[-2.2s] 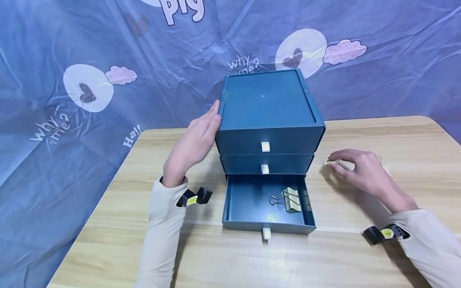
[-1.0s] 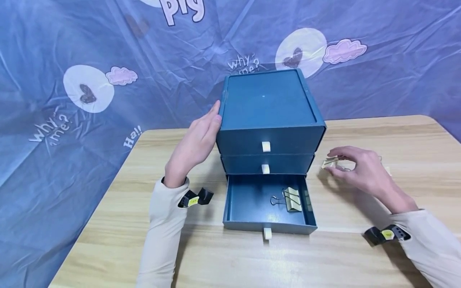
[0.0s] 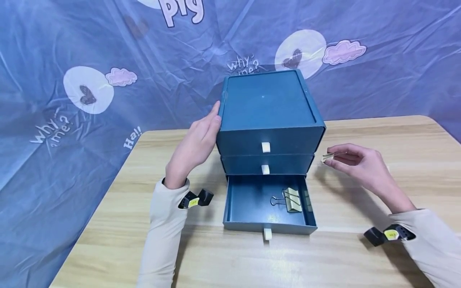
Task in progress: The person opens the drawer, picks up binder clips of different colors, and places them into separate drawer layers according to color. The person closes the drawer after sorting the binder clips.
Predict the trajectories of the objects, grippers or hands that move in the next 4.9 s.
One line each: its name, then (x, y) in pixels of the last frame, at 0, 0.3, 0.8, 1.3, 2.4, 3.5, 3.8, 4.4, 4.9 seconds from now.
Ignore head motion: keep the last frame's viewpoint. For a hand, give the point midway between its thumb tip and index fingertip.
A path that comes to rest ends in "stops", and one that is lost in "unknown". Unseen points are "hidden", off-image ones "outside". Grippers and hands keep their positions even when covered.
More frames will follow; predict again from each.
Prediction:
yellow binder clip: (328, 158) (324, 161) (324, 162) (322, 168) (330, 157) (321, 168) (321, 168) (321, 168) (318, 172)
right hand: (335, 157) (333, 159) (331, 160) (331, 161) (340, 155) (328, 168) (327, 170) (326, 170) (321, 173)

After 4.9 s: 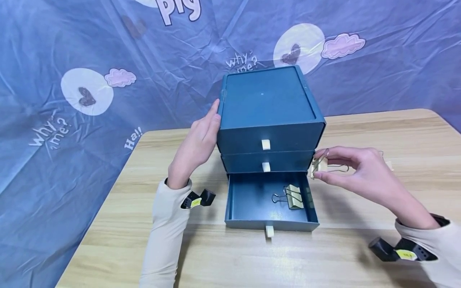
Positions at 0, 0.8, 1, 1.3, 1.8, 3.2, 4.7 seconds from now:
yellow binder clip: (319, 166) (317, 169) (317, 169) (316, 171) (315, 173) (295, 196) (271, 211)
right hand: (323, 168) (322, 170) (321, 171) (320, 173) (317, 175) (293, 199) (376, 170)

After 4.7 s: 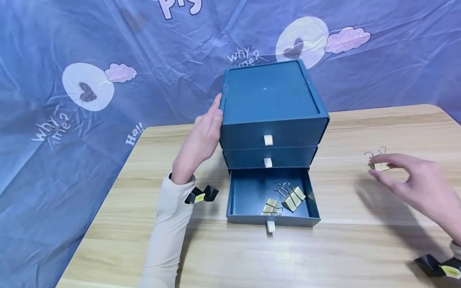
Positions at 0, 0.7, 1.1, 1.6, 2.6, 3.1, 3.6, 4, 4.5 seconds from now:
yellow binder clip: (381, 165) (381, 165) (381, 165) (380, 160) (348, 165) (340, 176) (330, 184) (324, 193) (322, 197)
right hand: (378, 167) (421, 162) (406, 163) (385, 162) (353, 165) (339, 177) (333, 185) (333, 192) (328, 201)

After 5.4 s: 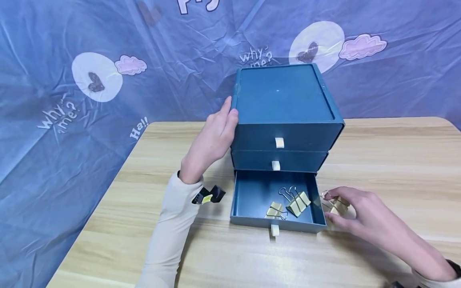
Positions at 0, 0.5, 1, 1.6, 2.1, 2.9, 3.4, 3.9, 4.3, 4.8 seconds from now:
yellow binder clip: (336, 206) (334, 210) (334, 210) (333, 212) (333, 211) (332, 212) stops

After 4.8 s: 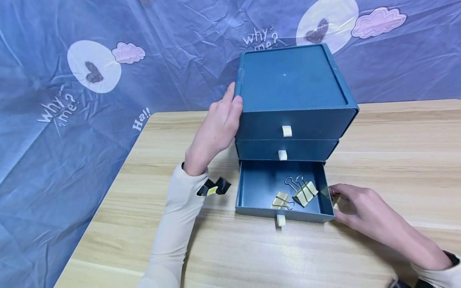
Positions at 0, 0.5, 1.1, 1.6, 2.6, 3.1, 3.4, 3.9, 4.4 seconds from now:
yellow binder clip: (338, 201) (337, 201) (338, 200) (338, 202) (343, 191) (330, 177) (288, 186) (277, 189) (270, 191)
right hand: (338, 203) (338, 204) (338, 202) (336, 203) (341, 194) (324, 181) (283, 186) (269, 189) (277, 186)

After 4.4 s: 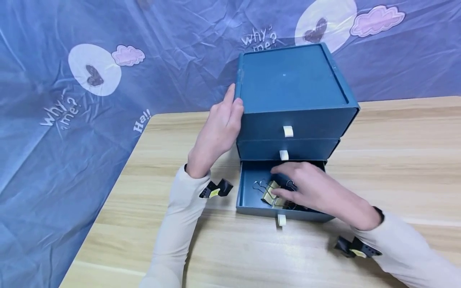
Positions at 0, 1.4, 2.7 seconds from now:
right hand: (277, 186) (280, 224) unknown

